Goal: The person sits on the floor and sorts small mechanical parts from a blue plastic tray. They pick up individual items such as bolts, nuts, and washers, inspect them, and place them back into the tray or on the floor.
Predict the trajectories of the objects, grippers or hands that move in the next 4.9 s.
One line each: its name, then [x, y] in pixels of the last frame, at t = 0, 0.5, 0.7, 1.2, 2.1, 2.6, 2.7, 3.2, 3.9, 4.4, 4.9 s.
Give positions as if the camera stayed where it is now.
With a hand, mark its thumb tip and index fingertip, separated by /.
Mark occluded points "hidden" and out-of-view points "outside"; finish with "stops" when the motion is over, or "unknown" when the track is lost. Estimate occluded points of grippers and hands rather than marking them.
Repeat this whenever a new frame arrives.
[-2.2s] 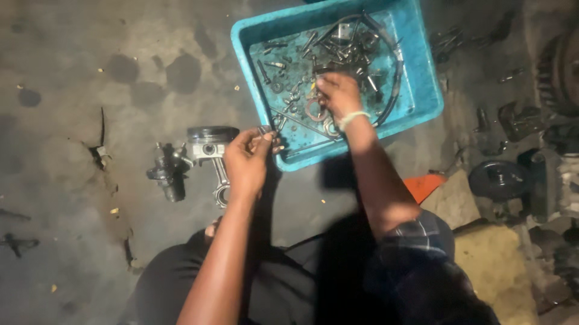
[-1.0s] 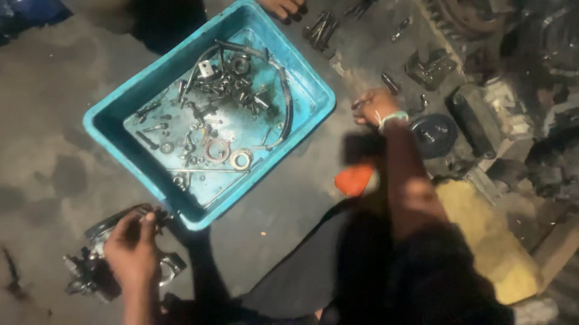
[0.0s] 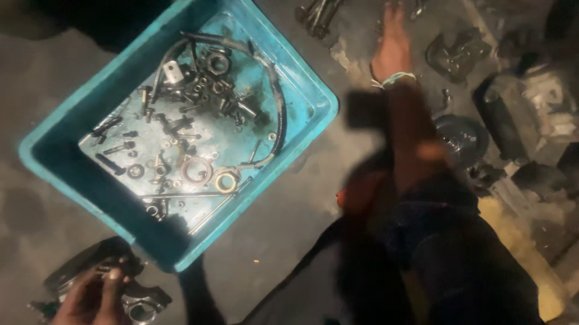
bunch of steel bolts: [118, 266] [126, 253] [118, 263] [122, 272] [128, 275] [133, 263] [130, 258] [133, 272] [138, 273] [147, 266] [155, 258]
few short bolts: [367, 51] [369, 29] stops
left hand: [116, 274]/[110, 266] [121, 260]/[117, 253] [112, 264]/[106, 258] [113, 275]/[111, 266] [121, 278]/[123, 269] [118, 268]/[117, 257] [116, 268]/[117, 255] [123, 278]/[133, 266] [129, 281]/[133, 271] [138, 275]/[141, 262] [146, 264]/[150, 252]
right hand: [385, 44]/[391, 5] [386, 76]/[383, 72] [290, 158]/[288, 146] [222, 236]/[224, 229] [230, 138]/[227, 127] [359, 53]/[362, 43] [386, 46]/[391, 36] [379, 37]/[390, 27] [383, 40]/[396, 25] [367, 50]/[366, 42] [331, 77]/[330, 76]

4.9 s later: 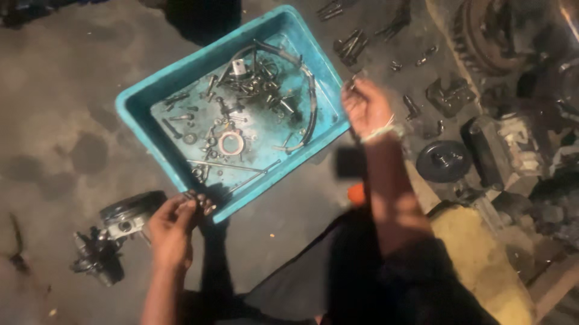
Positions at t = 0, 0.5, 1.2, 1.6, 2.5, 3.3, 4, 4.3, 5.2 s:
bunch of steel bolts: [198, 200] [204, 205] [201, 209] [204, 209] [206, 215] [194, 213] [197, 213] [195, 213] [209, 213]
small steel bolt: hidden [287, 103] [272, 129] [220, 197] [222, 209] [270, 163] [240, 179] [242, 176] hidden
left hand: [192, 202]/[195, 195] [184, 202]/[203, 200] [175, 206]/[202, 202] [177, 210]/[201, 207] [205, 217]/[206, 210] [180, 211]/[192, 208] [193, 214]/[198, 208] [187, 213]/[197, 207] [206, 217]/[210, 204]
right hand: [360, 85]/[359, 84] [285, 108]/[282, 101] [268, 137]/[266, 126] [218, 204]/[218, 194] [221, 214]/[219, 206] [269, 168]/[264, 162] [238, 184]/[234, 176] [240, 180]/[237, 173] [243, 126]/[232, 121]

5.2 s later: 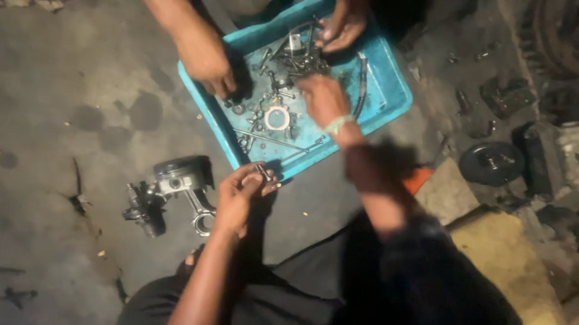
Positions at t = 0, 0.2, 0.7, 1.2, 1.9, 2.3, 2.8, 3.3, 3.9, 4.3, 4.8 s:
steel bolt: hidden hidden [291, 67] [270, 159] [268, 167] [268, 168] [280, 162] [314, 52] hidden hidden hidden
left hand: [260, 175]/[264, 164] [243, 164]/[260, 161] [238, 161]/[259, 161] [263, 173]/[264, 162] [264, 170]/[262, 162] [262, 170]/[260, 162] [262, 168]/[260, 161] [258, 165]/[264, 161] [250, 164]/[262, 159] [243, 168]/[261, 163] [246, 170]/[262, 165]
right hand: [308, 90]/[297, 84] [298, 71]/[286, 68] [295, 77]/[290, 72] [280, 165]/[280, 159] [273, 172]/[273, 165] [272, 174]/[273, 163] [282, 165]/[283, 158] [322, 60]/[315, 50] [321, 68]/[323, 58] [293, 176]/[291, 169] [279, 174]/[277, 165]

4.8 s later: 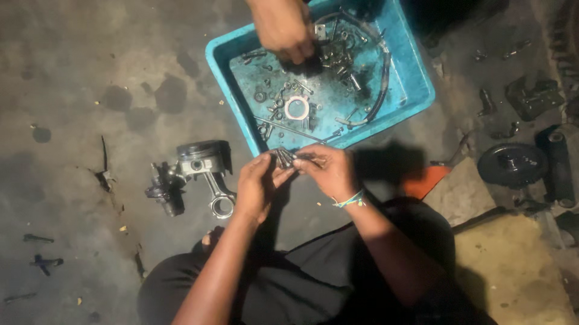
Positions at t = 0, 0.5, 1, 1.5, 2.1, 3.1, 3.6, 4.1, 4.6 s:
bunch of steel bolts: [283, 159] [281, 161] [289, 170] [303, 185] [303, 188] [300, 181] [331, 162] [459, 110] [449, 106]
left hand: [267, 155]/[282, 153] [283, 162]/[284, 157] [293, 170]/[293, 164] [306, 192]/[299, 166] [309, 200]/[306, 172] [304, 196]/[303, 181] [307, 187]/[307, 169] [308, 191]/[309, 174] [310, 193]/[312, 176]
right hand: [298, 163]/[297, 154] [295, 168]/[295, 160] [298, 177]/[296, 166] [305, 184]/[298, 176] [310, 189]/[305, 180] [309, 183]/[305, 173] [341, 158]/[340, 150] [470, 111]/[474, 108] [452, 110]/[458, 105]

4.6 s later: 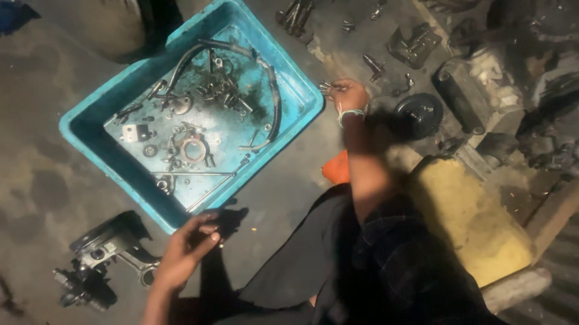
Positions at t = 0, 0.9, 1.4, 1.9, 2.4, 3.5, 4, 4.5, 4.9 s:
blue plastic tray: [193, 114] [197, 117] [198, 125] [190, 135] [188, 140] [195, 136] stops
dark steel bolt: hidden hidden hidden hidden hidden hidden hidden [210, 123] [201, 135]
short dark bolt: [214, 231] hidden hidden hidden [120, 207] [121, 210] [124, 208] [124, 209] [146, 202]
left hand: [219, 237]/[217, 217] [160, 222]/[145, 224] [157, 229]/[140, 233] [134, 213]/[107, 219] [123, 207]/[114, 212] [124, 208]/[117, 211] [128, 208]/[119, 210] [129, 207]/[121, 209] [155, 202]/[148, 199]
right hand: [329, 90]/[333, 83] [301, 97]/[305, 85] [300, 109]/[303, 95] [236, 115]/[230, 109] [221, 118]/[213, 113] [208, 121]/[205, 114] [194, 127]/[185, 115] [211, 126]/[206, 118] [204, 143]/[196, 130]

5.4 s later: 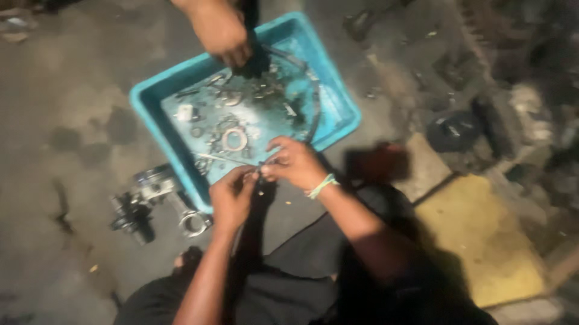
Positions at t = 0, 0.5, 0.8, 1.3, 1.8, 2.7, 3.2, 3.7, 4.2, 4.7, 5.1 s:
dark steel bolt: [263, 167] [258, 170] [272, 151] hidden hidden hidden hidden hidden hidden hidden hidden
slim steel bolt: hidden hidden hidden [257, 157] [261, 158] [243, 168] [244, 168] [245, 168] [246, 166] [251, 167] [367, 89]
short dark bolt: [254, 174] [247, 178] [241, 178] [190, 165] [224, 174] [237, 177] [237, 176] [238, 174] [237, 174] [243, 175] [248, 177]
left hand: [254, 174]/[254, 169] [247, 178]/[246, 171] [237, 176]/[238, 170] [188, 163]/[190, 159] [220, 172]/[223, 166] [235, 179]/[237, 171] [237, 177]/[239, 171] [234, 175]/[237, 172] [235, 177]/[237, 173] [241, 178]/[242, 173] [251, 180]/[246, 169]
right hand: [265, 169]/[265, 153] [263, 174]/[258, 161] [270, 157]/[265, 149] [263, 155]/[258, 153] [260, 164]/[258, 154] [251, 172]/[246, 164] [252, 171]/[245, 163] [255, 166]/[245, 159] [253, 167]/[247, 157] [256, 174]/[253, 163] [369, 95]/[373, 89]

